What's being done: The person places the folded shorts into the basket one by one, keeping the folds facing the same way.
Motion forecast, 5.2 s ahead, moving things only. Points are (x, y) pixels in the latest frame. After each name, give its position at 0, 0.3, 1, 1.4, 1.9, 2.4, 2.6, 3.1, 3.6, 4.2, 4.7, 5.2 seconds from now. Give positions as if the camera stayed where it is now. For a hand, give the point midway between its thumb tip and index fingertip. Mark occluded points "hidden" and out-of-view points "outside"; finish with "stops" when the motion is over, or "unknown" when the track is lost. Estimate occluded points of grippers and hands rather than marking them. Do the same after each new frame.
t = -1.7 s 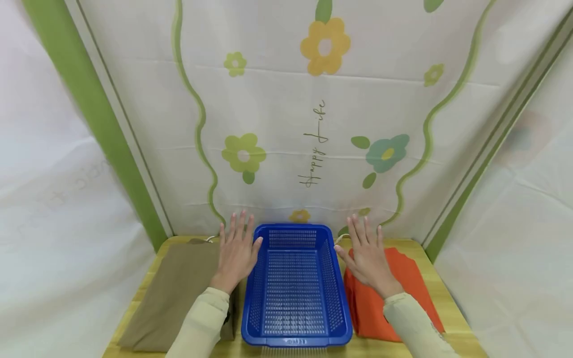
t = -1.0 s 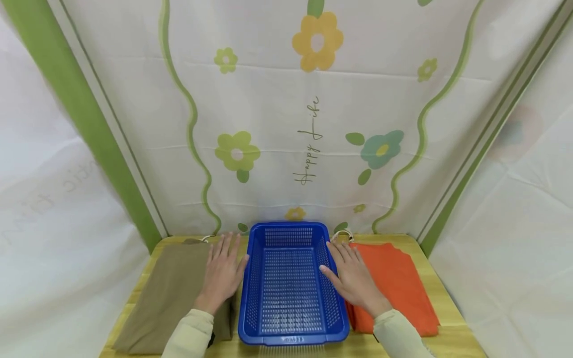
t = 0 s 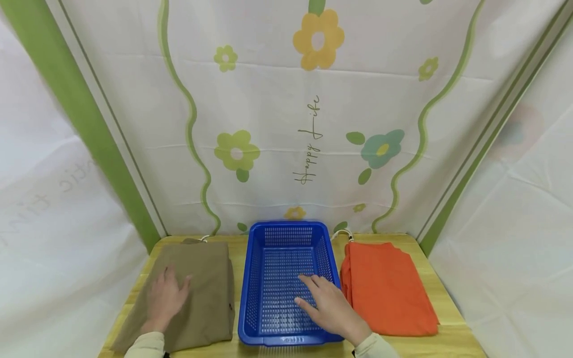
folded khaki shorts: (184, 293) (184, 293) (188, 293) (187, 295) (184, 302) (182, 306) (181, 306) (180, 307) (181, 308) (180, 309) (181, 310) (185, 310)
left hand: (177, 274) (156, 285) (152, 308) (152, 312) (149, 322) (145, 327) (145, 327) (143, 331) (143, 333) (143, 332) (148, 329) (160, 327)
right hand: (296, 292) (296, 299) (294, 303) (285, 304) (259, 305) (215, 313) (206, 312) (201, 315) (206, 323) (212, 324) unknown

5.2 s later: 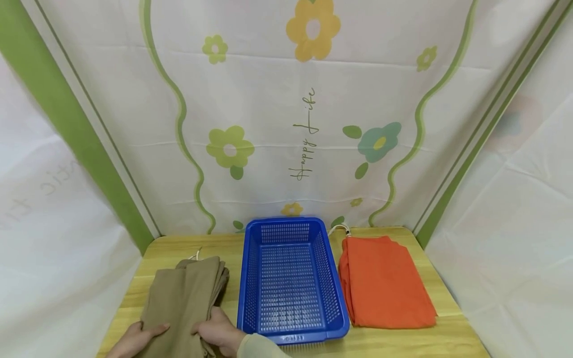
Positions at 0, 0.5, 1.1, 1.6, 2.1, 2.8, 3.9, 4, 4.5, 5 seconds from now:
folded khaki shorts: (182, 314) (183, 303) (213, 266) (268, 246) (291, 246) (291, 264) (290, 281) stops
left hand: (157, 331) (160, 307) (191, 262) (243, 244) (263, 237) (261, 260) (267, 284) (263, 286) (262, 287) (284, 273)
right hand: (192, 329) (197, 308) (233, 259) (294, 233) (320, 239) (321, 263) (313, 287) (315, 292) (315, 295) (334, 264)

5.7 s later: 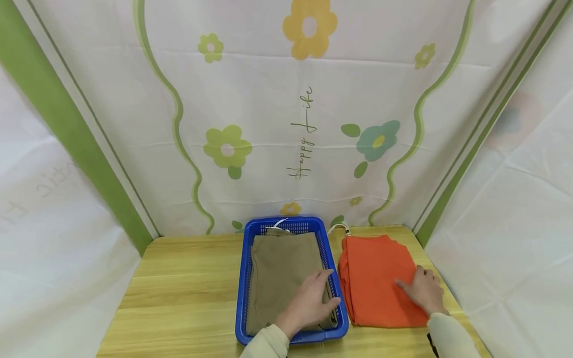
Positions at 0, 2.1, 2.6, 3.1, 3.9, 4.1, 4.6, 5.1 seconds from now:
folded orange shorts: (382, 280) (392, 308) (392, 311) (390, 297) (352, 239) (332, 234) (293, 244) (291, 265)
left hand: (338, 287) (366, 309) unknown
right hand: (410, 276) (423, 324) (411, 313) (405, 282) (370, 234) (350, 229) (313, 238) (314, 256)

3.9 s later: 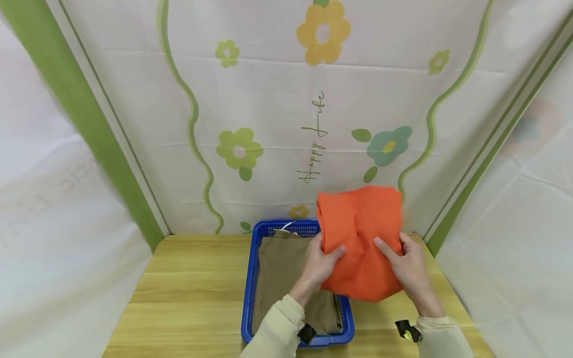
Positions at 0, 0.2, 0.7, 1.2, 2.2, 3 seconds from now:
folded orange shorts: (361, 243) (340, 237) (301, 247) (298, 268) (297, 285) hidden
left hand: (343, 241) (321, 234) (284, 239) (275, 259) (267, 269) unknown
right hand: (378, 239) (359, 234) (321, 241) (321, 259) (323, 269) unknown

